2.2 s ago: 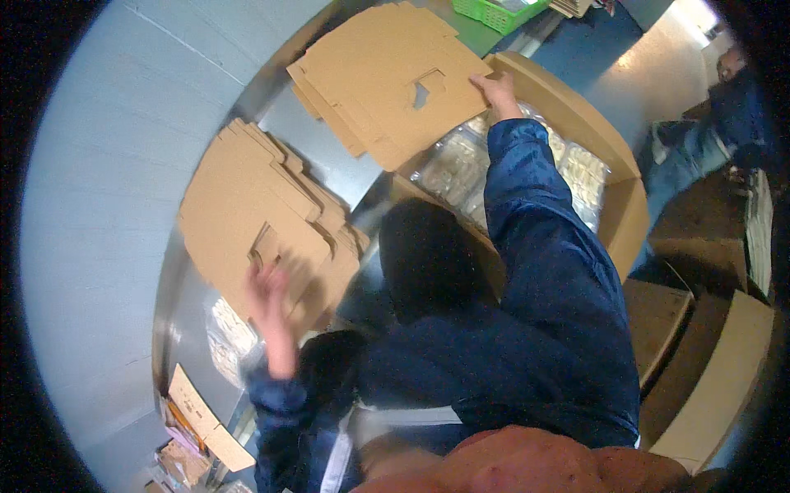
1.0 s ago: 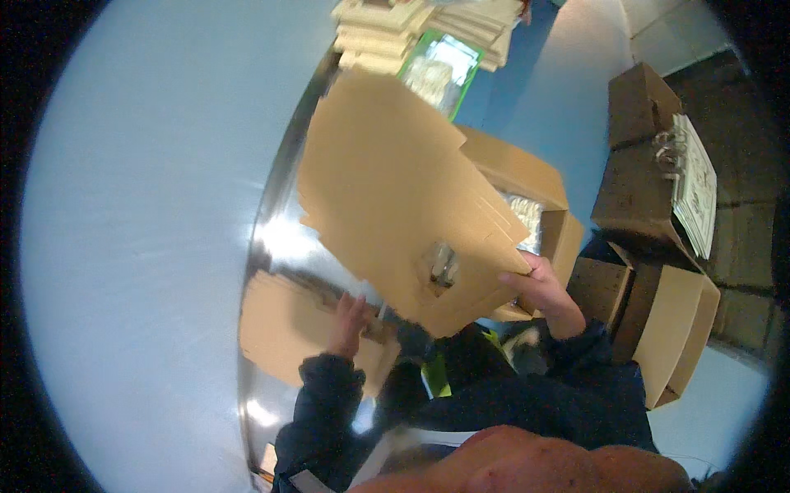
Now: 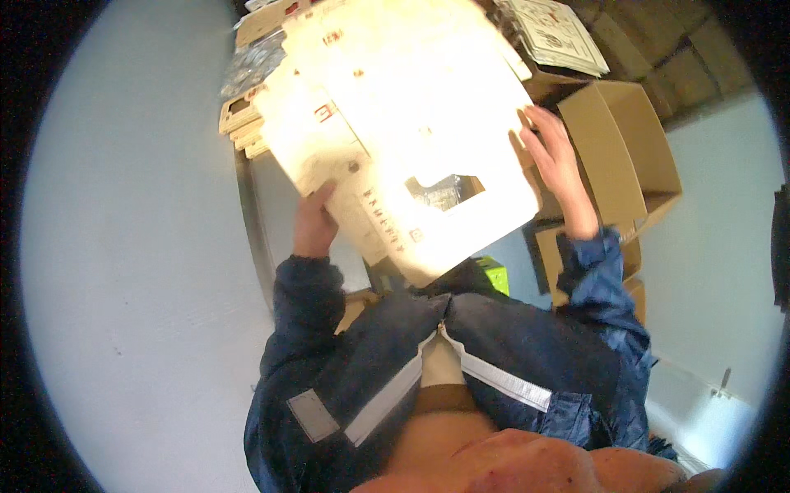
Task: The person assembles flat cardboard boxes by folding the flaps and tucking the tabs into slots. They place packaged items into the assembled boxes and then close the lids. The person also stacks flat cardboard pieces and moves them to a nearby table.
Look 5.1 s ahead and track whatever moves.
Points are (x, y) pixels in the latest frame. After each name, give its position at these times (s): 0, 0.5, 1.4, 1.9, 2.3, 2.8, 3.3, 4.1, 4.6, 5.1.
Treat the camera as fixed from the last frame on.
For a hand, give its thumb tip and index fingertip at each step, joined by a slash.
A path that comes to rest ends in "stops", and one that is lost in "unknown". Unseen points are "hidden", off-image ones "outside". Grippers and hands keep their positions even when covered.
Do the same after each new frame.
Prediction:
stack of flat printed cardboard box blanks: (397, 129) (459, 107) (450, 79) (425, 91) (421, 62) (408, 48) (383, 69) (327, 14) (325, 34) (313, 32)
left hand: (337, 184)/(344, 170) (402, 133)/(404, 113) (411, 120)/(404, 116) (402, 122)/(393, 115) (394, 84)/(386, 80) (408, 82)/(387, 87) (397, 83)/(381, 89) (348, 41)/(340, 51) (355, 44)/(354, 55) (351, 30)/(358, 37)
right hand: (516, 136)/(525, 108) (545, 63)/(576, 46) (508, 8)/outside (492, 60)/(491, 50) (446, 28)/(434, 32) (439, 7)/(430, 15) (422, 40)/(421, 40) outside (350, 5)/(345, 19) (340, 5)/(341, 16)

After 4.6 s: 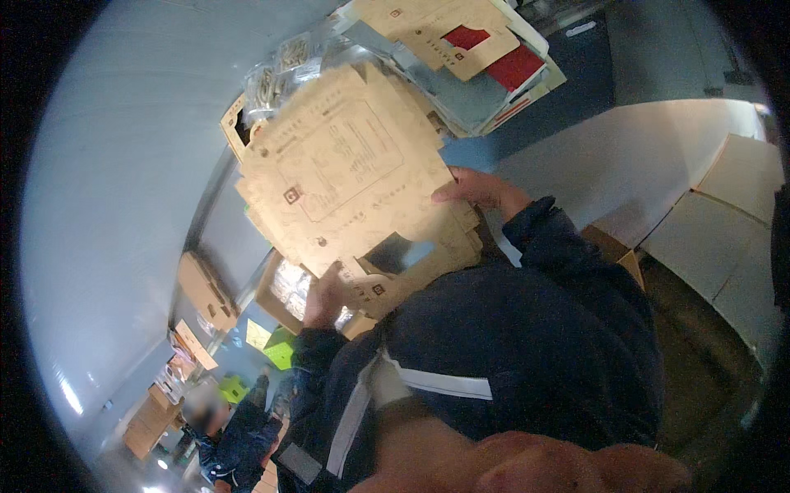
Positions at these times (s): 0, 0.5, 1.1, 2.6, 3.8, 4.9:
stack of flat printed cardboard box blanks: (355, 187) (343, 172) (356, 176) (433, 132) (520, 54) (554, 143)
flat printed cardboard box blank with window: (438, 31) (438, 31) (438, 31) (438, 31) (448, 93) (380, 193)
left hand: (335, 268)/(338, 256) (341, 263)/(360, 254) (341, 265)/(347, 251) (388, 338)/(387, 329) (446, 149)/(450, 143) (325, 249)/(316, 225)
right hand: (434, 199)/(423, 181) (433, 174)/(422, 175) (448, 181)/(434, 169) (497, 128)/(490, 117) (562, 144)/(572, 136) (577, 231)/(585, 210)

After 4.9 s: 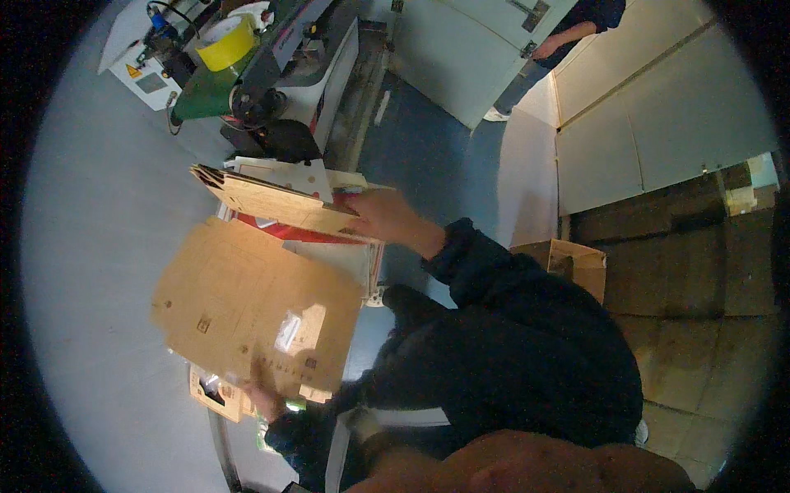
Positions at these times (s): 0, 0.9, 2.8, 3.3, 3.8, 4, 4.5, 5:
stack of flat printed cardboard box blanks: (286, 203) (301, 282) (296, 230) (281, 217) (255, 224) (236, 230) (230, 247) (227, 246)
left hand: (260, 365)/(248, 356) (258, 382)/(235, 360) (237, 402)/(227, 378) (248, 388)/(235, 366) (253, 332)/(250, 314) (259, 333)/(247, 316) (275, 319)/(258, 329) (268, 319)/(253, 335)
right hand: (352, 224)/(350, 209) (393, 247)/(369, 259) (480, 297)/(435, 250) (459, 276)/(418, 228) (399, 163)/(371, 150) (349, 125)/(329, 121) (301, 145)/(271, 141) (316, 150)/(283, 141)

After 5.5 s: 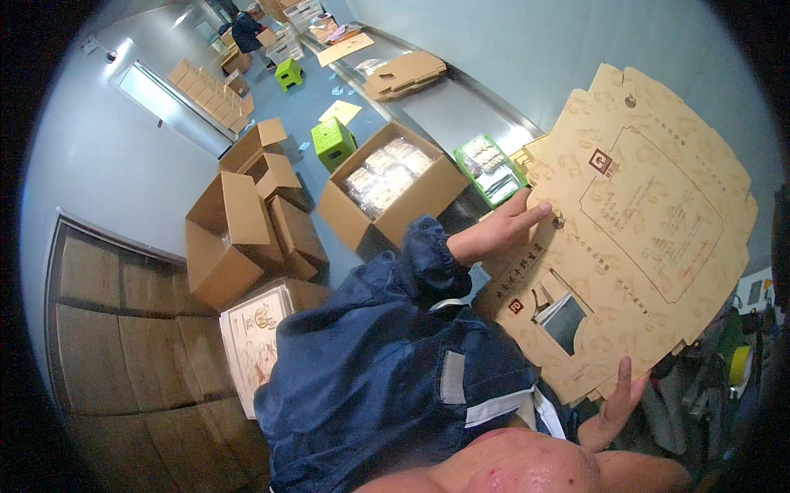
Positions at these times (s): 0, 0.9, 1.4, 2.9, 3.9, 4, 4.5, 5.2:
stack of flat printed cardboard box blanks: (620, 232) (620, 232) (618, 235) (656, 339) (658, 345) (658, 343) (659, 344) (660, 352)
left hand: (546, 204)/(547, 195) (545, 209)/(547, 201) (555, 223)/(553, 197) (573, 235)/(581, 225) (572, 230)/(581, 229) (570, 226)/(579, 228) (581, 225)/(581, 231) (590, 244)/(594, 236)
right hand: (624, 361)/(647, 342) (624, 360)/(647, 339) (623, 360)/(647, 339) (587, 430)/(617, 418) (589, 435)/(624, 427) (589, 436)/(623, 426) (596, 434)/(625, 424) (588, 435)/(622, 425)

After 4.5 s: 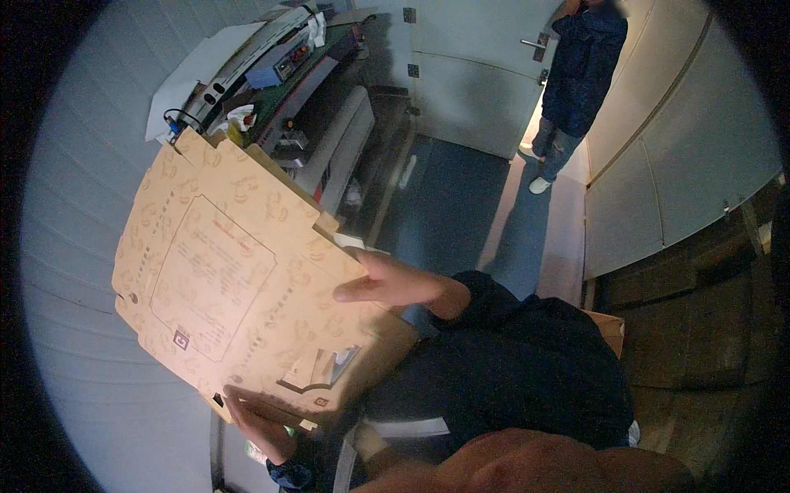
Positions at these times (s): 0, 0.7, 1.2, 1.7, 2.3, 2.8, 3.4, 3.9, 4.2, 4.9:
stack of flat printed cardboard box blanks: (251, 277) (254, 278) (253, 276) (251, 275) (250, 297) (284, 319) (290, 267) (253, 268) (277, 290) (267, 287)
left hand: (227, 395)/(235, 382) (232, 387)/(230, 374) (229, 388)/(227, 378) (232, 390)/(230, 377) (254, 385)/(264, 380) (346, 442)/(349, 440) (373, 454)/(372, 451) (386, 483)/(387, 481) outside (367, 477)/(369, 475)
right hand: (336, 298)/(319, 259) (343, 303)/(322, 262) (347, 296)/(327, 261) (352, 302)/(329, 281) (322, 292)/(301, 266) (321, 297)/(311, 291) (313, 238)/(302, 227) (285, 266)/(286, 260) (300, 295)/(300, 287) (305, 313)/(288, 292)

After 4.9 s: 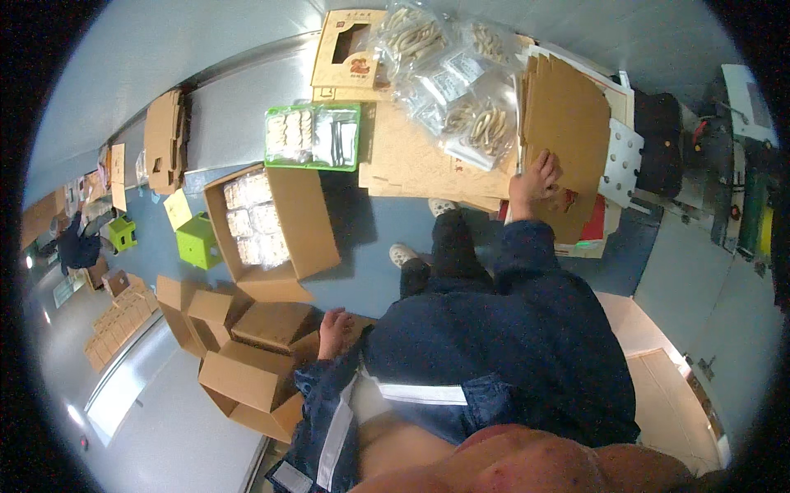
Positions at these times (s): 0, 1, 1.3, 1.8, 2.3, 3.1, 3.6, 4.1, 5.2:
stack of flat printed cardboard box blanks: (564, 142) (558, 154) (567, 142) (552, 142) (551, 153) stops
left hand: (346, 314)/(344, 307) (498, 82)/(507, 64) (489, 136)/(492, 112) (478, 141)/(486, 118) (390, 362)/(387, 361) (229, 345)/(229, 340) (246, 367)/(243, 364) (217, 327)/(221, 326) (174, 306)/(177, 306)
right hand: (522, 174)/(547, 150) (514, 207)/(536, 179) (519, 191)/(539, 164) (500, 174)/(517, 148) (442, 172)/(441, 153) (371, 225)/(368, 218) (267, 272)/(273, 269) (238, 288)/(242, 283) (192, 296)/(197, 293)

